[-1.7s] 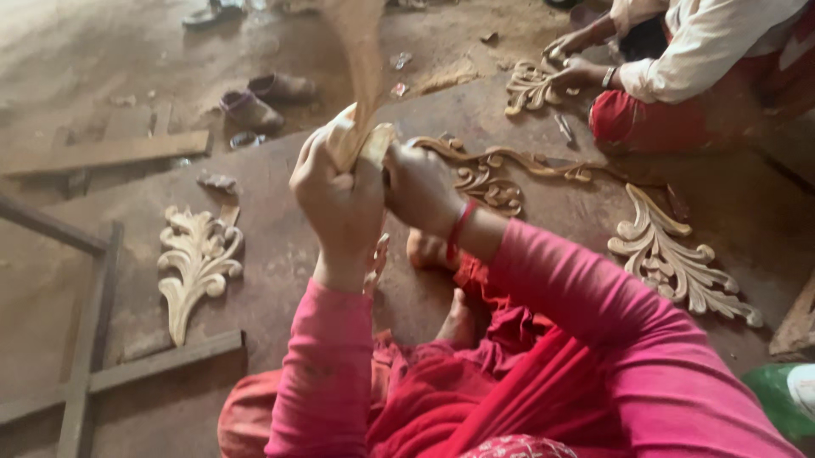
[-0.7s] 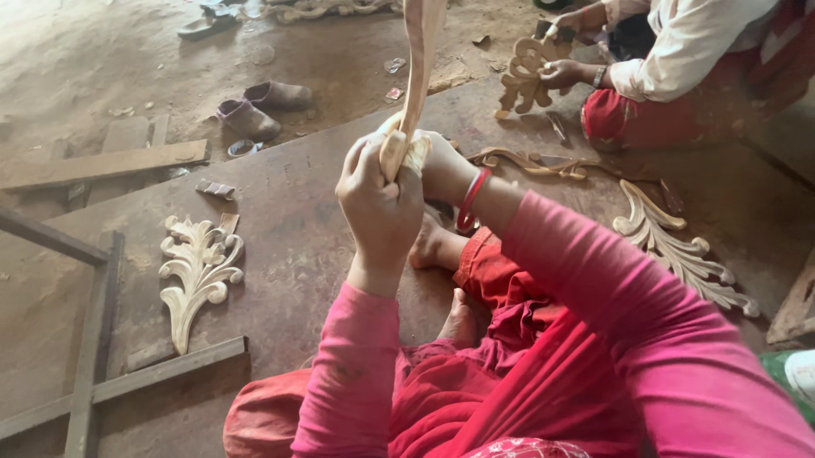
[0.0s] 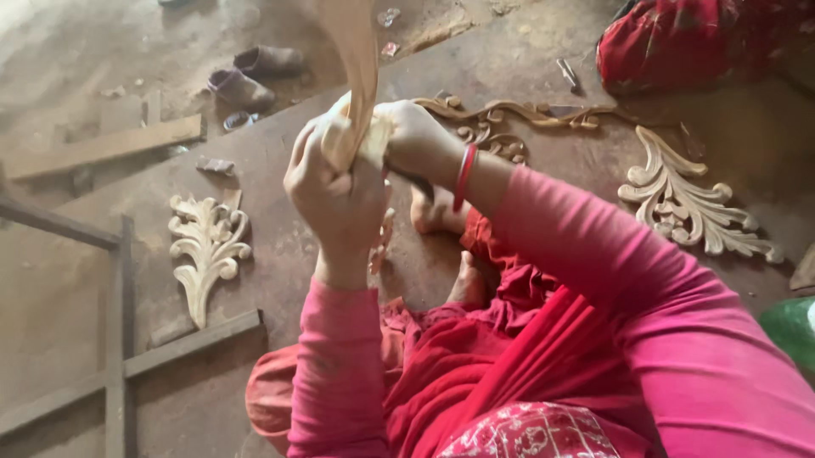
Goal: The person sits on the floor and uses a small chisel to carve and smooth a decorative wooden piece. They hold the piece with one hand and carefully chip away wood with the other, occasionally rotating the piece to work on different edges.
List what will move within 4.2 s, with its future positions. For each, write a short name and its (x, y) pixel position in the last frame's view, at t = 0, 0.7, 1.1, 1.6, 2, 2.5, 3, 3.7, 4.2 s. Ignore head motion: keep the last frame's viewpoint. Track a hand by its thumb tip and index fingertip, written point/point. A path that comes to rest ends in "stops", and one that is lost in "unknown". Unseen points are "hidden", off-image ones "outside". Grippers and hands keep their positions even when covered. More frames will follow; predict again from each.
long carved wooden scroll piece: (354, 125) (345, 140) (292, 160) (290, 149) (302, 123) (316, 112) (326, 96) (263, 81) (289, 88)
small dark flat smoothing tool: (410, 181) (407, 186) (415, 189) (395, 185) (378, 171) (363, 163) (382, 174) (385, 197) (364, 192)
left hand: (352, 160)/(347, 131) (344, 171)/(339, 136) (329, 193)/(302, 155) (262, 181)/(278, 174) (324, 162)/(311, 134) (320, 151)/(311, 110) (329, 148)/(319, 108) (291, 105)/(283, 63) (322, 111)/(313, 79)
right hand: (358, 155)/(353, 158) (373, 147)/(375, 172) (392, 159)/(386, 182) (380, 184)/(367, 183) (351, 169)/(354, 178) (348, 178)/(344, 133) (365, 156)/(362, 112) (378, 205)/(344, 170) (358, 214)/(325, 172)

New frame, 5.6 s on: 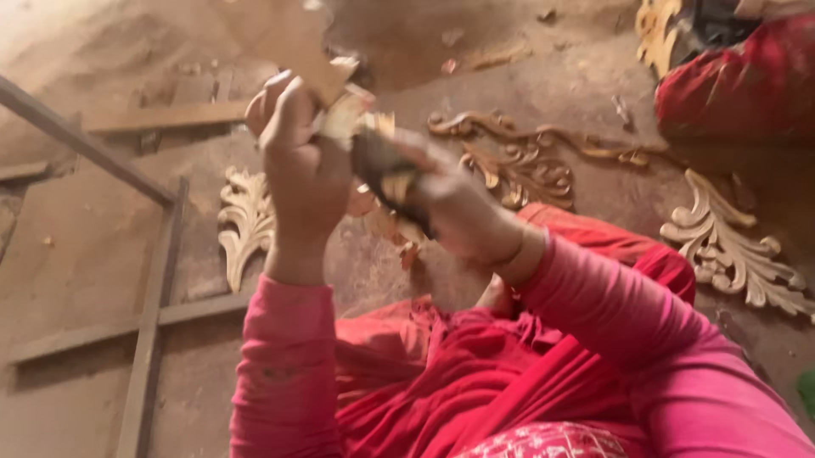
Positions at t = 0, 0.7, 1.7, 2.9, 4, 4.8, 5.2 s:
long carved wooden scroll piece: (325, 79) (359, 91) (343, 121) (369, 127) (372, 119) (358, 99) (320, 113)
small dark flat smoothing tool: (385, 168) (397, 190) (380, 207) (404, 202) (413, 191) (401, 168) (414, 204)
left hand: (354, 96)/(342, 103) (381, 112)/(382, 97) (371, 138)/(379, 120) (389, 147)/(395, 125) (390, 149)/(401, 131) (361, 127)/(365, 121) (329, 147)/(345, 117)
right hand: (394, 212)/(363, 148) (397, 218)/(371, 171) (401, 240)/(369, 198) (396, 209)/(379, 168) (405, 214)/(388, 192) (392, 197)/(376, 181) (424, 234)/(391, 208)

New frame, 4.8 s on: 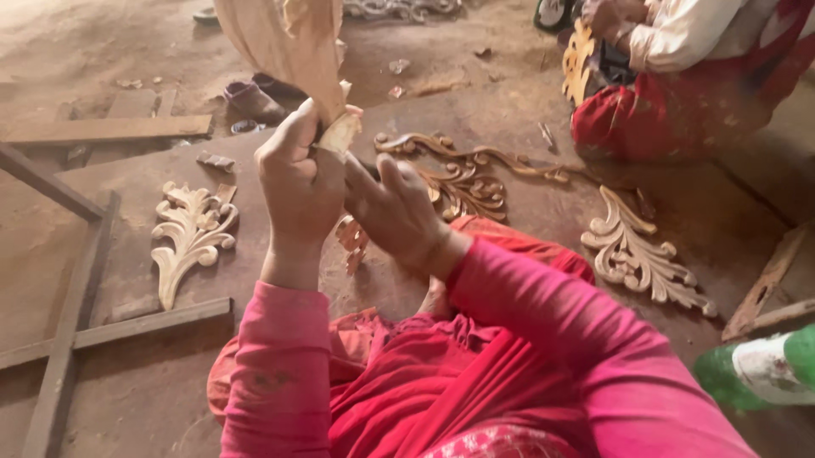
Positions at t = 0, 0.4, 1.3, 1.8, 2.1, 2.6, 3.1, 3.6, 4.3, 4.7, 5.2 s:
long carved wooden scroll piece: (327, 99) (289, 110) (315, 144) (324, 145) (327, 151) (276, 136) (291, 141) (300, 150) (322, 170) (325, 179) (326, 188)
small dark flat smoothing tool: (367, 170) (378, 206) (399, 271) (406, 274) (408, 273) (415, 285) (411, 300) (410, 305) stops
left hand: (329, 126)/(334, 120) (297, 143)/(314, 116) (340, 172)/(341, 170) (335, 183)/(345, 172) (348, 182)/(350, 172) (310, 151)/(305, 126) (319, 162)/(318, 147) (324, 175)/(325, 161) (347, 195)/(352, 165) (348, 207)/(354, 180) (352, 220)/(353, 200)
right hand: (357, 198)/(342, 182) (387, 235)/(356, 209) (397, 288)/(390, 258) (405, 290)/(395, 265) (408, 290)/(397, 264) (417, 298)/(407, 274) (420, 310)/(409, 288) (417, 316)/(405, 295) stops

